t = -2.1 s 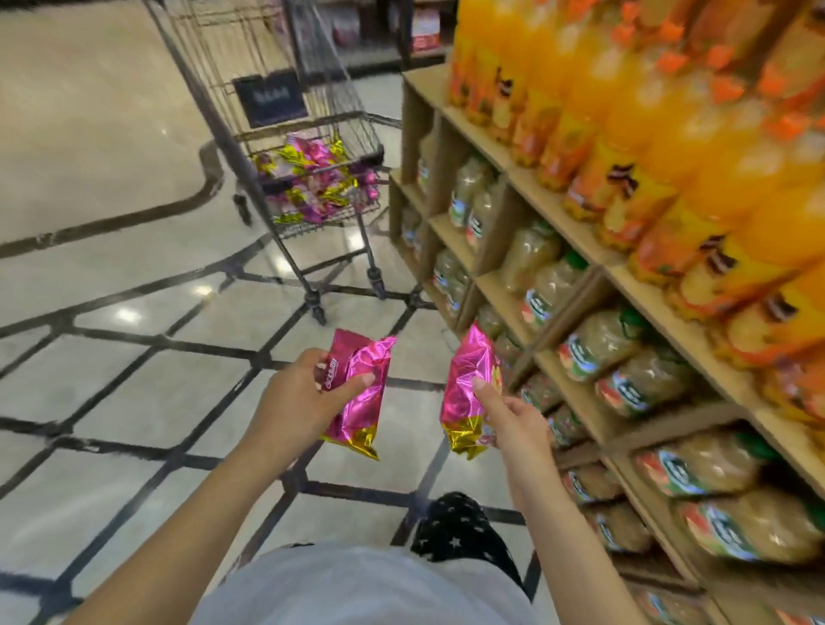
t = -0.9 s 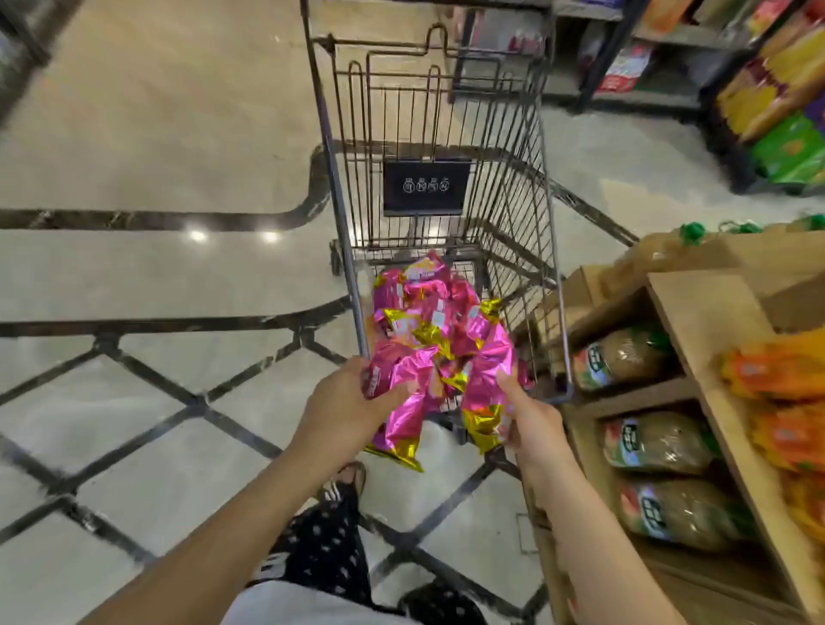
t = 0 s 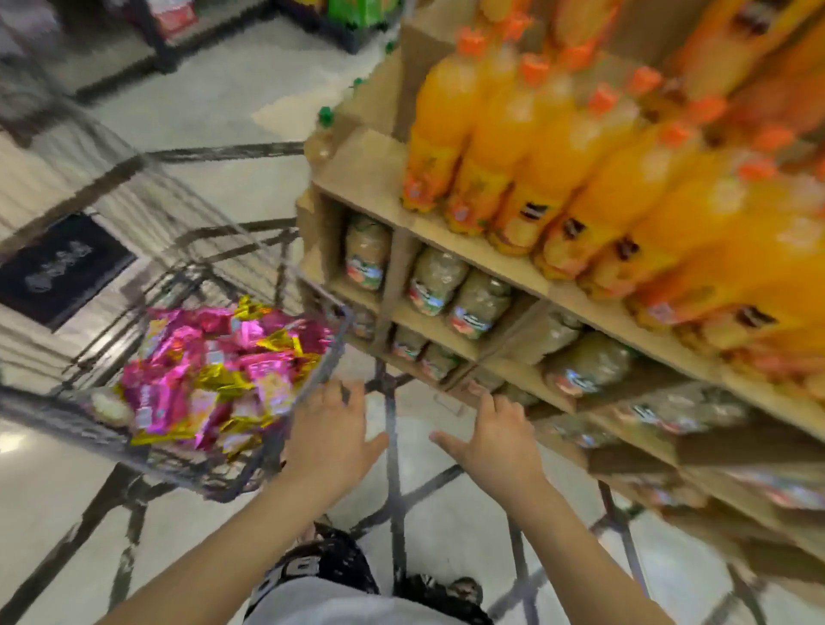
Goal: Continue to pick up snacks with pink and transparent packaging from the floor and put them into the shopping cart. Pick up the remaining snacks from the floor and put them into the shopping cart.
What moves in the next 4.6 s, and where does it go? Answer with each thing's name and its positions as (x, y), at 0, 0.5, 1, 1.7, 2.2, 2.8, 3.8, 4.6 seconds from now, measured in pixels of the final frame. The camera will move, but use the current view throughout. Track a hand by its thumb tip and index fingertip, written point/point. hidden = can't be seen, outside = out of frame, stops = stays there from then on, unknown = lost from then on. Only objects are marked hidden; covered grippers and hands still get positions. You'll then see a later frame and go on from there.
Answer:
left hand: (396, 424)/(360, 374) outside/(732, 577) outside outside outside outside outside outside
right hand: (431, 424)/(482, 383) outside outside outside outside outside outside outside

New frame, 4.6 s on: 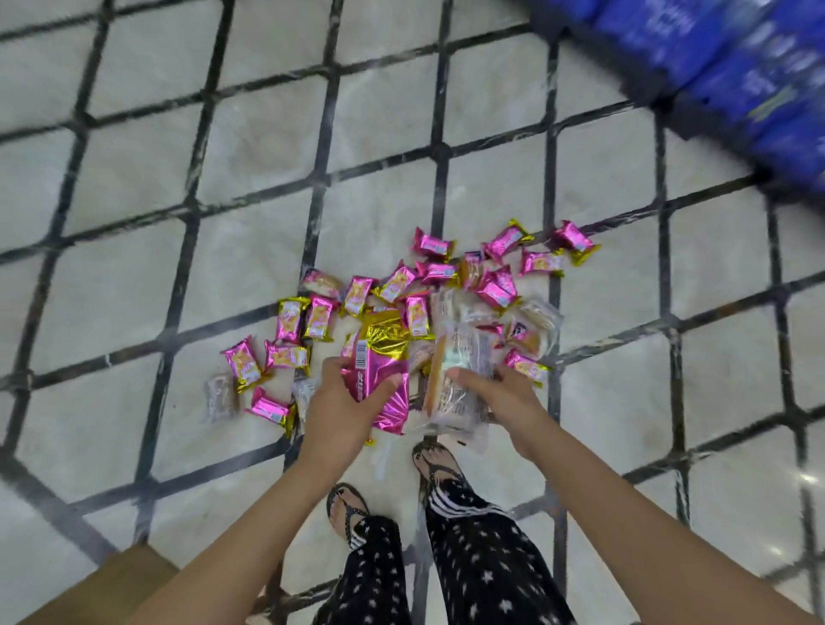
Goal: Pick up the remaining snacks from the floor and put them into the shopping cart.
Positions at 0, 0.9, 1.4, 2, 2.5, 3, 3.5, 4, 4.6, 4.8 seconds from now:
pink and gold snack pack: (382, 370) outside outside outside outside outside outside outside outside outside
clear-wrapped cake pack: (458, 380) outside outside outside outside outside outside outside outside outside
left hand: (400, 375)/(360, 361) outside outside outside outside outside unknown
right hand: (449, 369)/(463, 371) outside outside outside outside unknown

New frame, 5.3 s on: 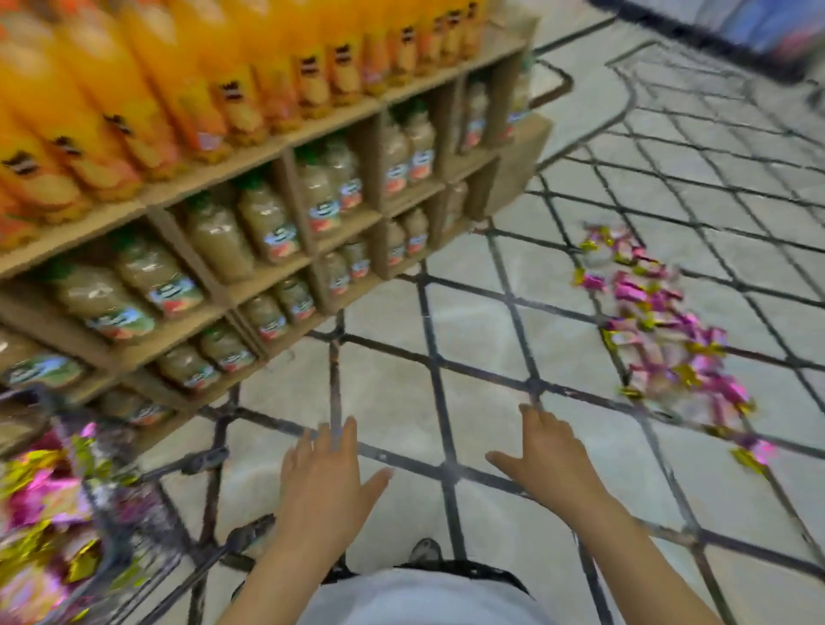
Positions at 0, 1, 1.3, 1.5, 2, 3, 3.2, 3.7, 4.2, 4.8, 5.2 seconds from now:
pink and gold snack pack: (725, 414) (725, 414) (725, 414) (725, 414) (725, 414) (725, 414) (722, 416) (805, 389) outside outside outside
pink and gold snack pack: (755, 454) (755, 454) (755, 454) (755, 454) (755, 454) (755, 450) (753, 450) outside outside outside outside
left hand: (393, 458)/(351, 407) (753, 332)/(738, 288) outside/(815, 287) outside outside (749, 416)/(713, 409) (734, 420)/(718, 407) (816, 392)/(804, 378) outside outside outside
right hand: (485, 443)/(518, 406) outside outside outside outside (750, 437)/(756, 455) (748, 441)/(748, 450) outside outside outside outside

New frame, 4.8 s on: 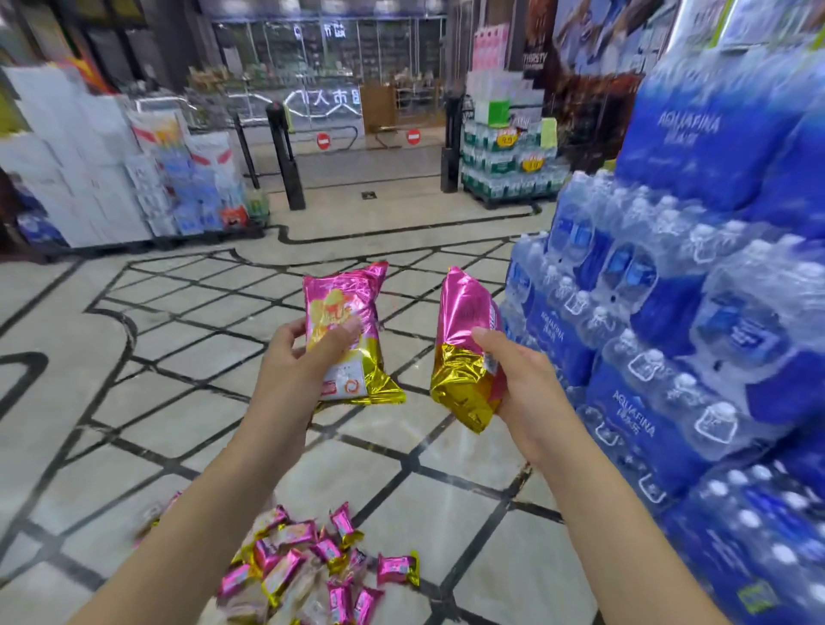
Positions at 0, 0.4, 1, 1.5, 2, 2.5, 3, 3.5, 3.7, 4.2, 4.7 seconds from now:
pink and gold snack pack: (347, 336) (381, 508) outside hidden hidden hidden hidden hidden hidden hidden hidden
pink and gold snack pack: (468, 348) (526, 427) outside hidden hidden hidden hidden hidden hidden hidden hidden
left hand: (353, 321)/(331, 317) (398, 495)/(357, 475) outside unknown
right hand: (469, 330)/(459, 339) (536, 413)/(506, 404) outside unknown

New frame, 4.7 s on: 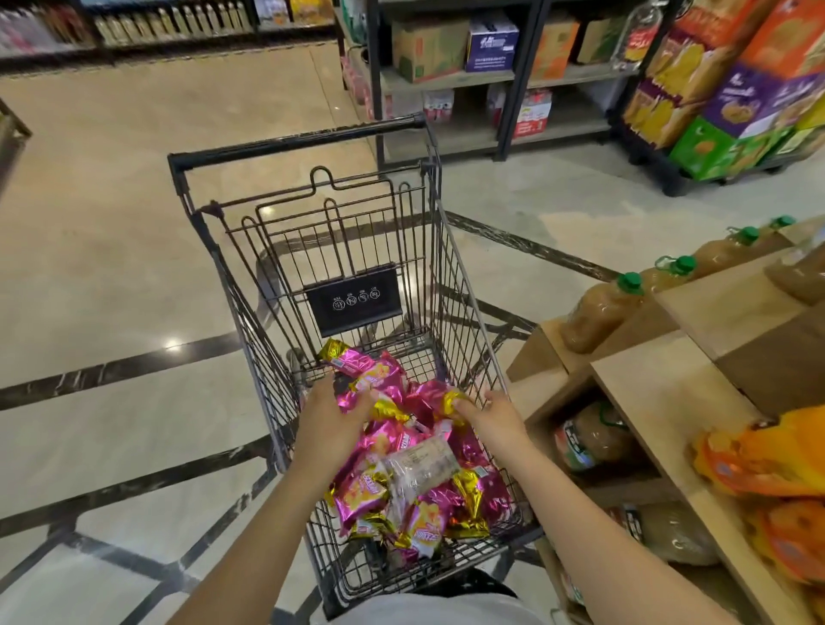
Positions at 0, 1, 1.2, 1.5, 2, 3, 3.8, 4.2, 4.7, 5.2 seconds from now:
left hand: (379, 388)/(334, 369) outside/(401, 618) outside outside unknown
right hand: (454, 398)/(483, 391) outside outside outside unknown

